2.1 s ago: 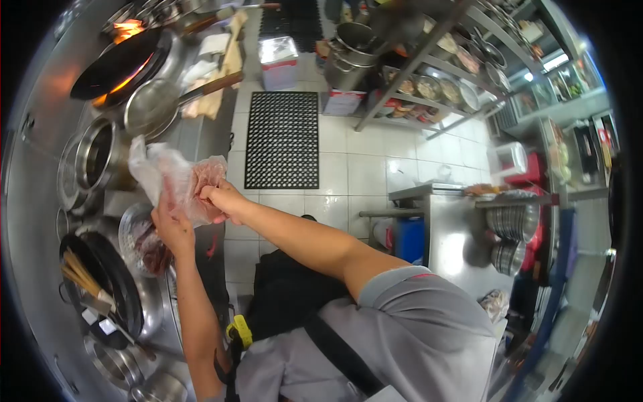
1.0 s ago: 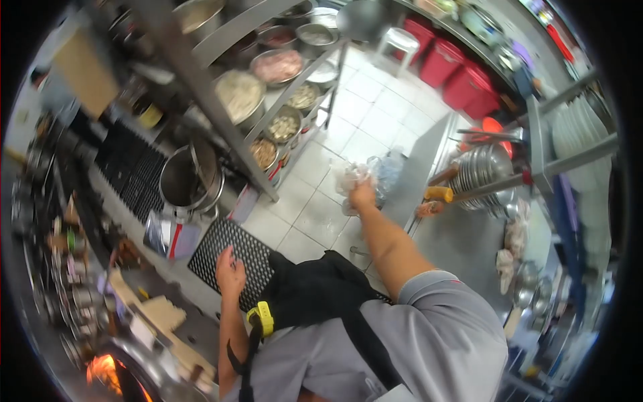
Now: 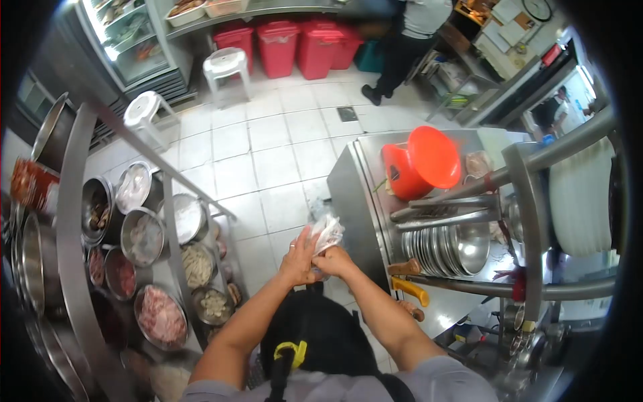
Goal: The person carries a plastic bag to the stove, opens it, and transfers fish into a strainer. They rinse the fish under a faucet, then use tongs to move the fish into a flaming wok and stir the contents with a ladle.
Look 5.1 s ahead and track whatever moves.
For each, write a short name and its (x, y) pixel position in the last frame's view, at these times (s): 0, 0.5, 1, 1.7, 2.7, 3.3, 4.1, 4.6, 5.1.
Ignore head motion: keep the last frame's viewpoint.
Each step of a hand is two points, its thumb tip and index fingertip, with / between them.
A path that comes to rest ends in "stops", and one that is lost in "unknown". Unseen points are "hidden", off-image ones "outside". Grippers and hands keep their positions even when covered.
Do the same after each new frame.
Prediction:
clear plastic bag: (325, 235) (305, 237) (328, 225) (322, 231) (330, 234) (330, 234) hidden hidden hidden
left hand: (319, 272)/(316, 234) (304, 244)/(297, 233) (331, 237)/(328, 222) (335, 240)/(334, 234) (276, 290)/(269, 283) (274, 401)/(262, 396) outside outside outside
right hand: (314, 260)/(317, 257) (375, 242)/(378, 232) (375, 237)/(378, 228) (372, 244)/(378, 230) (372, 238)/(377, 229) (360, 243)/(365, 231) (283, 389)/(285, 385) outside outside

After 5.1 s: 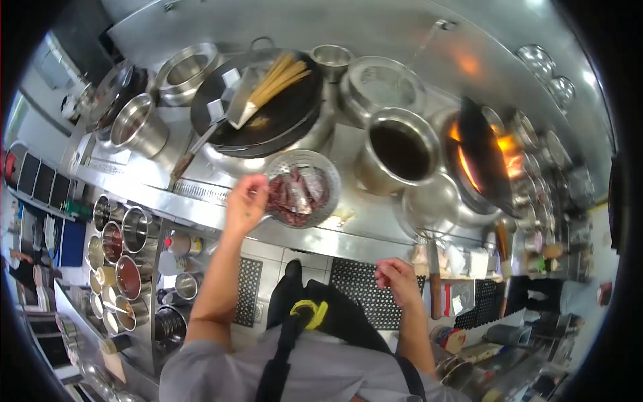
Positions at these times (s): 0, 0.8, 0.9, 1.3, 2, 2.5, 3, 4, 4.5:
steel ladle with dark wooden handle: (209, 136) (248, 121) (249, 119) (279, 87) (376, 91) (348, 98) (325, 173) (340, 243) (354, 147)
left hand: (263, 187)/(264, 180) (246, 151)/(245, 146) (232, 165)/(231, 158) (234, 246)/(221, 234) (244, 226)/(242, 211) (246, 219)/(247, 207) (272, 211)/(286, 188) (320, 204)/(321, 167) (314, 190)/(320, 165)
right hand: (385, 267)/(381, 267) (256, 120)/(246, 132) (249, 122)/(246, 128) (285, 137)/(295, 110) (365, 115)/(368, 108) (366, 101)/(358, 102) (336, 200)/(333, 195) (327, 310)/(346, 280) (332, 193)/(352, 172)

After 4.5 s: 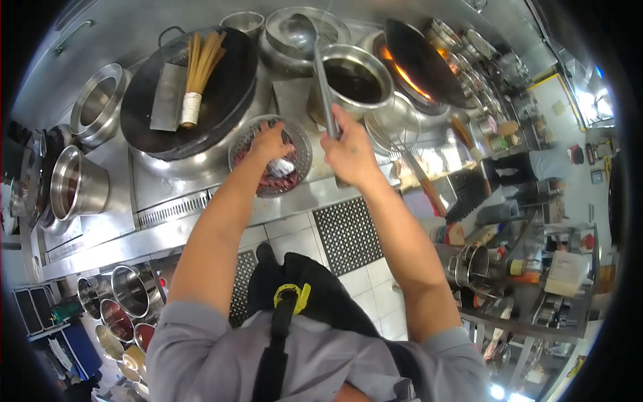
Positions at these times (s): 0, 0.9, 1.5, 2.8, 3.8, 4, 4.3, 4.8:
raw fish pieces: (271, 167) (271, 156) (270, 156) (274, 159) (271, 154) (271, 156) (268, 161) (268, 161)
steel ladle with dark wooden handle: (323, 88) (320, 41) (333, 154) (321, 105) (314, 47) (307, 77) (326, 130) (362, 185)
left hand: (286, 150)/(280, 124) (267, 177)/(278, 149) (279, 173)/(285, 149) (258, 165)/(254, 158) (292, 180)/(303, 167) (292, 176)/(301, 167) (282, 153)/(286, 146) (266, 134)/(269, 133)
right hand: (328, 136)/(334, 111) (339, 42)/(328, 46) (361, 180)/(348, 163) (338, 162)/(339, 134) (333, 48)/(316, 53) (335, 85)/(325, 86) (364, 161)/(349, 142) (402, 237)/(386, 205)

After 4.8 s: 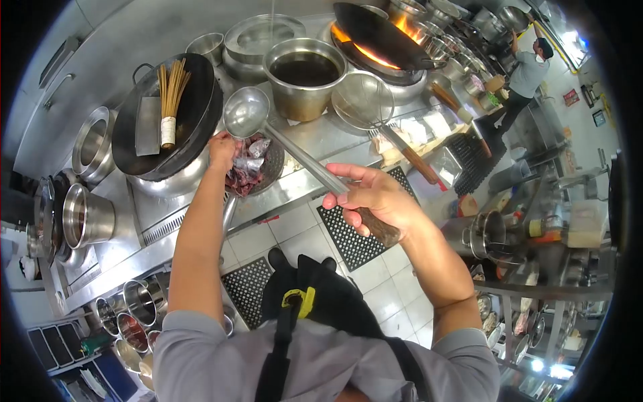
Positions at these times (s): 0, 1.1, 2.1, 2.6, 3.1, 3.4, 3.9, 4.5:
steel ladle with dark wooden handle: (301, 158) (228, 113) (195, 103) stops
left hand: (235, 138)/(237, 137) (243, 160)/(243, 157) (316, 144)/(315, 136) (405, 124)/(405, 120) (443, 120)/(441, 117) (464, 124)/(462, 118) (470, 115)/(467, 111) (469, 119)/(465, 116)
right hand: (341, 198)/(331, 172) (286, 192)/(267, 156) (456, 170)/(448, 159) (492, 150)/(486, 145) (501, 162)/(498, 159) (526, 191)/(523, 190) (498, 140)/(495, 139) (450, 131)/(446, 133)

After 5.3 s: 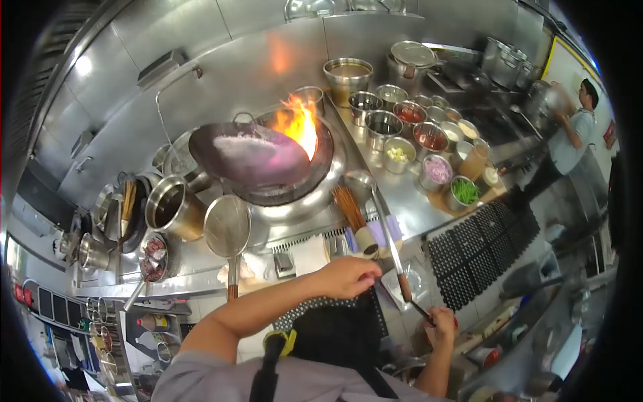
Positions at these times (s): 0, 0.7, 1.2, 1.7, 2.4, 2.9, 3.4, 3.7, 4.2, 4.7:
steel ladle with reddish wooden handle: (385, 231) (385, 231) (385, 231) (385, 231) (384, 224) (385, 224) (333, 183) (302, 167) (293, 168) (336, 156)
long metal tongs: (422, 313) (246, 250) (239, 252) (261, 240) (196, 243) (168, 219) (157, 221) (127, 222) (168, 235) (190, 214)
large black wok: (249, 155) (249, 155) (249, 155) (249, 155) (246, 164) (234, 162) (206, 172) (177, 190) (177, 190) (227, 164)
left hand: (370, 284)/(375, 276) (274, 289)/(269, 266) (237, 291)/(223, 276) (263, 274)/(249, 269) (206, 266)/(210, 276) (169, 217)/(175, 228) (154, 218)/(163, 224) (130, 232)/(139, 236) (172, 242)/(175, 249) (195, 226)/(195, 231)
right hand: (430, 309)/(429, 313) (291, 334)/(303, 314) (385, 268)/(396, 254) (407, 262)/(416, 250) (392, 275)/(396, 274) (394, 274)/(398, 273) (347, 240)/(354, 218) (312, 220)/(317, 193) (308, 238)/(315, 208) (352, 227)/(360, 199)

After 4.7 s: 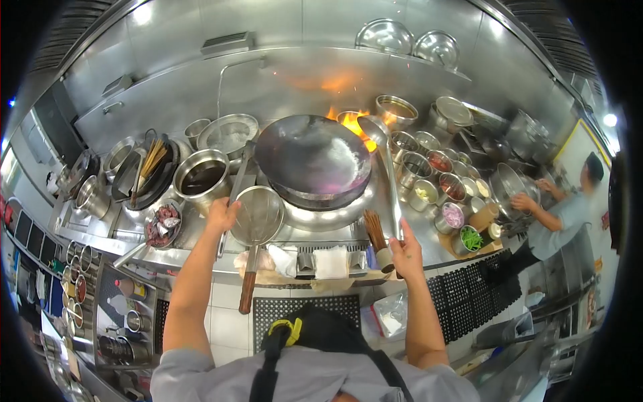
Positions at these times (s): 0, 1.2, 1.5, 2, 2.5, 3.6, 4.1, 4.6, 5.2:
steel ladle with reddish wooden handle: (390, 181) (373, 174) (376, 172) (393, 178) (382, 198) (356, 173) (350, 166) (358, 169) (360, 169)
long metal tongs: (235, 191) (209, 171) (219, 173) (228, 171) (210, 169) (211, 132) (226, 121) (221, 135) (228, 132)
large black wok: (312, 156) (298, 147) (295, 147) (300, 149) (291, 153) (288, 139) (286, 137) (293, 142) (295, 145)
left hand: (238, 203)/(233, 209) (215, 175)/(208, 181) (218, 187)/(214, 188) (229, 183)/(225, 189) (210, 181)/(207, 188) (211, 141)/(203, 149) (230, 124)/(220, 131) (223, 142)/(215, 147) (229, 141)/(220, 146)
right hand: (393, 240)/(404, 220) (388, 217)/(392, 196) (389, 219)/(394, 198) (397, 226)/(405, 208) (395, 249)/(399, 228) (389, 199)/(376, 182) (389, 185)/(372, 172) (395, 190)/(379, 173) (399, 191)/(382, 178)

